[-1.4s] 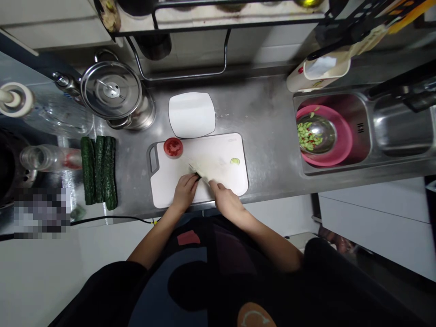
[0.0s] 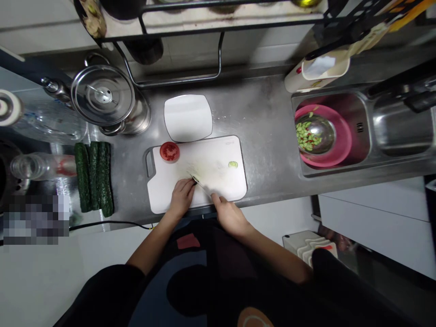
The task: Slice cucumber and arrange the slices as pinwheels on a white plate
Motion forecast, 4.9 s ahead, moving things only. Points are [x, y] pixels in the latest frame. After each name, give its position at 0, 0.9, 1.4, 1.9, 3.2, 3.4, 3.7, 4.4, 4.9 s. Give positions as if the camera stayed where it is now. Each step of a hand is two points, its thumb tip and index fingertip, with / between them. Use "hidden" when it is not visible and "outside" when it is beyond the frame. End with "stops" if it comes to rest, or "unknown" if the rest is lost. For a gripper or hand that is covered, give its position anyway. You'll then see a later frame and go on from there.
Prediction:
kitchen knife with black handle: [207, 190] [202, 185] [203, 183] [207, 190] [199, 181] [203, 183] [206, 190] [206, 191] [202, 186]
right hand: [224, 208]/[211, 201] [218, 200]/[206, 194] [216, 199]/[205, 191] [223, 208]/[211, 202] [212, 195]/[203, 190] [217, 198]/[208, 193] [222, 207]/[211, 201] [222, 206]/[211, 203] [217, 199]/[206, 194]

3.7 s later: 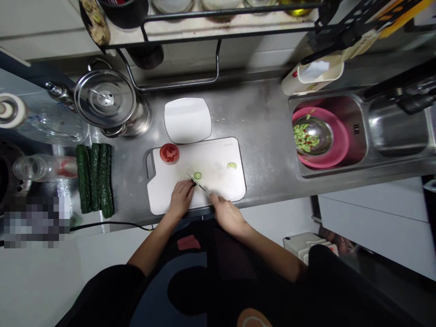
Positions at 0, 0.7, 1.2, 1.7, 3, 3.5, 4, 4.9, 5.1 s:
kitchen knife with black handle: [206, 191] [206, 192] [202, 186] [202, 184] [203, 189] [198, 183] [205, 190] stops
right hand: [221, 207]/[211, 202] [222, 206]/[211, 203] [217, 200]/[206, 194] [215, 199]/[206, 193] [217, 202]/[207, 198] [212, 195]/[202, 188] [219, 205]/[209, 200] stops

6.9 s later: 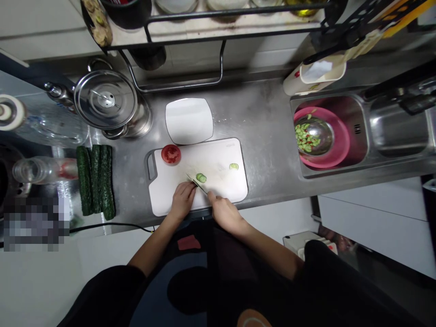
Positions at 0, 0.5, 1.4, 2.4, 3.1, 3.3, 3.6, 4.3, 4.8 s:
kitchen knife with black handle: [204, 191] [199, 184] [207, 194] [203, 189] [204, 187] [207, 191] [207, 193] [203, 190] [199, 185]
right hand: [219, 205]/[209, 200] [212, 197]/[202, 188] [221, 209]/[210, 203] [217, 202]/[207, 198] [219, 202]/[209, 196] [220, 206]/[210, 201] [222, 209]/[211, 203] [218, 204]/[207, 199] [212, 199]/[203, 191]

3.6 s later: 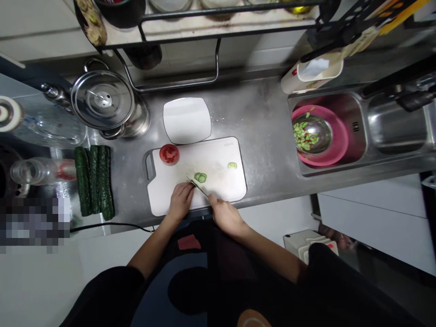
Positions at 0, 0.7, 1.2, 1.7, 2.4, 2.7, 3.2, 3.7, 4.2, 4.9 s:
kitchen knife with black handle: [205, 193] [202, 189] [198, 184] [200, 188] [221, 193] [234, 198] [217, 203] [236, 197] [235, 202] [244, 202]
short dark green cucumber piece: [189, 186] [189, 186] [190, 186] [153, 180] [157, 186] stops
bunch of cucumber slices: [200, 177] [200, 177] [200, 177] [200, 177] [203, 177] [201, 176] [198, 175] [216, 163] [213, 165] [213, 162]
left hand: [193, 189]/[195, 186] [192, 188]/[195, 185] [193, 190]/[195, 185] [155, 180]/[151, 175] [200, 180]/[198, 181] [198, 180]/[195, 170] [202, 186]/[202, 173] [212, 171]/[218, 162] [219, 169]/[216, 162] [214, 164]/[217, 162]
right hand: [220, 208]/[210, 202] [216, 203]/[205, 198] [210, 198]/[201, 190] [212, 198]/[206, 192] [224, 202]/[215, 195] [235, 201]/[233, 201] [215, 203]/[216, 202] [236, 197]/[238, 197] [235, 203]/[238, 203] [245, 204]/[248, 204]

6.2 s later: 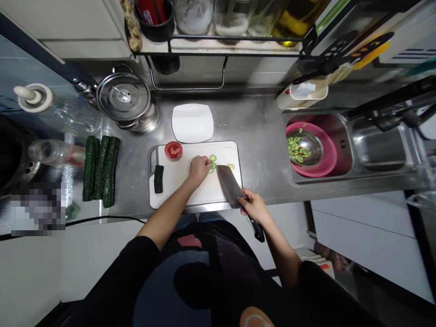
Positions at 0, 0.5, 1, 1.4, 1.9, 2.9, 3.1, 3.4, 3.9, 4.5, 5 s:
kitchen knife with black handle: [236, 196] [228, 193] [212, 190] [210, 188] [202, 191] [201, 190] [201, 189] [201, 188] [212, 197] [213, 195] [216, 195]
thin round cucumber slice: hidden [204, 161] [189, 174] [188, 172] [189, 173] [189, 173] [189, 173] [189, 173] [190, 173] [180, 167] [178, 168]
left hand: [209, 165]/[210, 166] [202, 162]/[202, 162] [188, 175]/[190, 171] [184, 176]/[186, 171] [186, 177]/[186, 173] [187, 176]/[187, 173] [187, 176]/[187, 172] [187, 177]/[187, 172] [187, 172]/[187, 173] [178, 165]/[181, 168] [208, 166]/[209, 163]
right hand: [237, 197]/[236, 199] [230, 193]/[229, 194] [219, 195]/[214, 196] [216, 196]/[211, 190] [212, 203]/[204, 196] [212, 202]/[203, 193] [211, 201]/[203, 193] [211, 201]/[203, 193] [222, 211]/[214, 203] [223, 208]/[216, 201] [225, 209]/[217, 200]

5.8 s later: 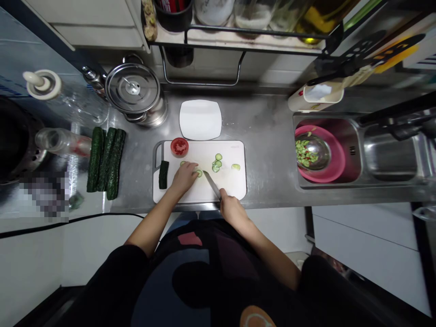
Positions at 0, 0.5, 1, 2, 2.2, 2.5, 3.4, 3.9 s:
thin round cucumber slice: [199, 173] [198, 173] [199, 173] [198, 173] [199, 173] [200, 174] [183, 164] hidden
thin round cucumber slice: [219, 156] [219, 156] [219, 156] [219, 156] [219, 156] [219, 156] [218, 156] [201, 167]
left hand: [195, 173]/[198, 168] [195, 177]/[197, 174] [197, 177]/[196, 175] [196, 177]/[197, 174] [196, 176]/[197, 172] [198, 174]/[199, 175] [218, 157]/[218, 155] [202, 165]/[204, 164]
right hand: [225, 203]/[219, 196] [223, 204]/[216, 197] [220, 207]/[213, 198] [218, 209]/[211, 197] [224, 213]/[215, 203] [232, 214]/[223, 204] [229, 211]/[221, 201] [229, 208]/[221, 199]

